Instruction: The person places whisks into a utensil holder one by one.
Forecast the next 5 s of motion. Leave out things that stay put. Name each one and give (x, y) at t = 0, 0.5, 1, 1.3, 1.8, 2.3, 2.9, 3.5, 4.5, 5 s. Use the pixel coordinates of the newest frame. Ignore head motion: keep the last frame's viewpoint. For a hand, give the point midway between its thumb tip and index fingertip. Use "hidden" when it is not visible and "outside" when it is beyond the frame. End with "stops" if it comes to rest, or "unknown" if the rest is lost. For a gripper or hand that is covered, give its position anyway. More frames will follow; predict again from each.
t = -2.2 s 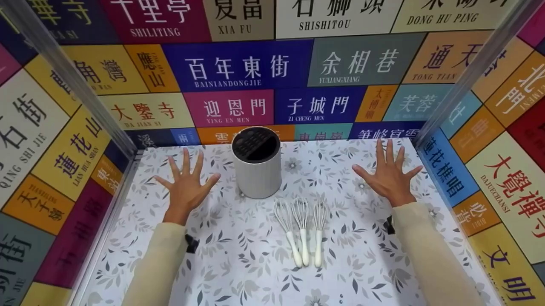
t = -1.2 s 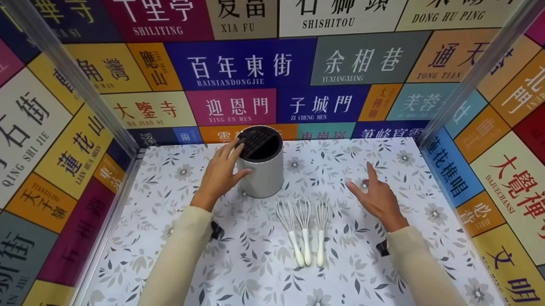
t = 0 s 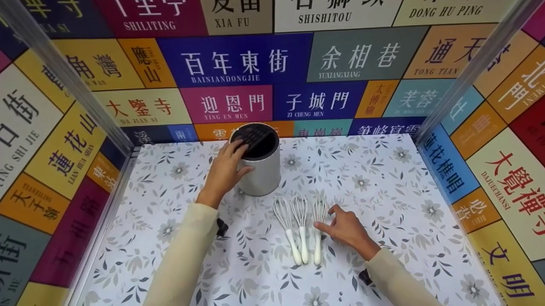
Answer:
small white whisk: (318, 230) (318, 230) (319, 230) (321, 229) (321, 223) (322, 218) (320, 212) (316, 202) (310, 183) (307, 173)
right hand: (326, 215) (322, 224) (324, 225) (325, 224) (326, 218) (326, 212) (324, 207) (320, 196) (313, 177) (311, 168)

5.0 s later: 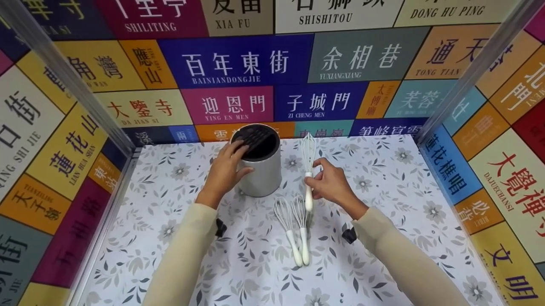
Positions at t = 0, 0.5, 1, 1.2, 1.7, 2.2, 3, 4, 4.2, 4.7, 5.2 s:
small white whisk: (308, 174) (306, 163) (301, 153) (298, 147) (293, 136) (290, 125) (281, 108) (275, 116) (275, 117) (273, 122) (272, 126)
right hand: (312, 169) (310, 158) (305, 149) (302, 144) (298, 132) (295, 121) (285, 104) (281, 112) (280, 113) (278, 118) (277, 123)

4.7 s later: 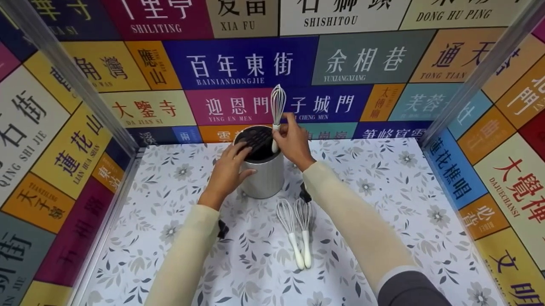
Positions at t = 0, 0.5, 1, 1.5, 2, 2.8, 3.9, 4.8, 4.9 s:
small white whisk: (277, 124) (276, 128) (276, 130) (275, 135) (274, 141) (272, 141) (266, 152) stops
right hand: (282, 119) (281, 125) (280, 130) (281, 134) (281, 136) (285, 134) (321, 149) (315, 190) (315, 194)

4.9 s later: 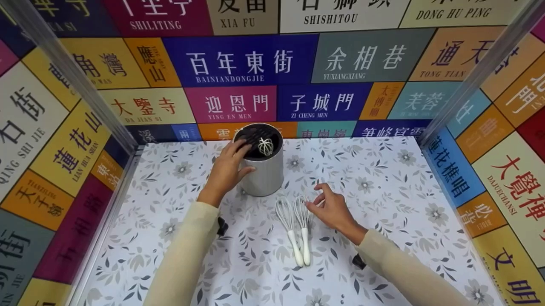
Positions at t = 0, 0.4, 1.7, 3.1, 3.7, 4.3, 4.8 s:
small white whisk: (305, 231) (305, 231) (304, 231) (305, 222) (304, 216) (304, 207) (303, 196)
right hand: (314, 192) (312, 204) (311, 221) (312, 213) (311, 208) (310, 197) (309, 187)

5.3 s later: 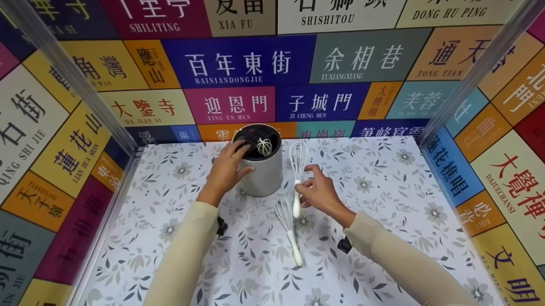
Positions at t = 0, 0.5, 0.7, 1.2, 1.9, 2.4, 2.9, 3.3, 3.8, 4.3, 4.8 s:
small white whisk: (297, 182) (292, 171) (292, 166) (293, 154) (291, 141) (290, 131) (289, 121) (288, 115) (282, 110) (279, 110) (277, 116)
right hand: (304, 173) (299, 163) (299, 158) (300, 146) (298, 134) (297, 125) (296, 116) (296, 108) (290, 104) (287, 105) (283, 110)

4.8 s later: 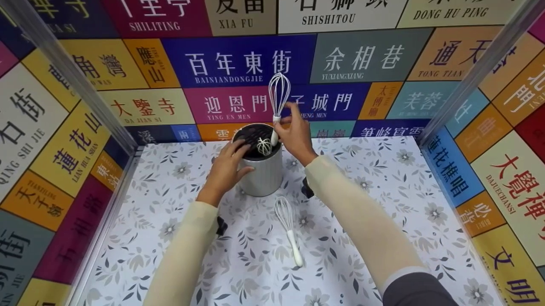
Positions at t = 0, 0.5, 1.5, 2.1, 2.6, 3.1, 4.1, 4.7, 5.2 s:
small white whisk: (277, 116) (275, 122) (275, 126) (273, 129) (272, 129) (272, 131) (271, 135) stops
right hand: (283, 110) (282, 115) (282, 114) (281, 114) (279, 117) (279, 121) (280, 123) (286, 126) (301, 142)

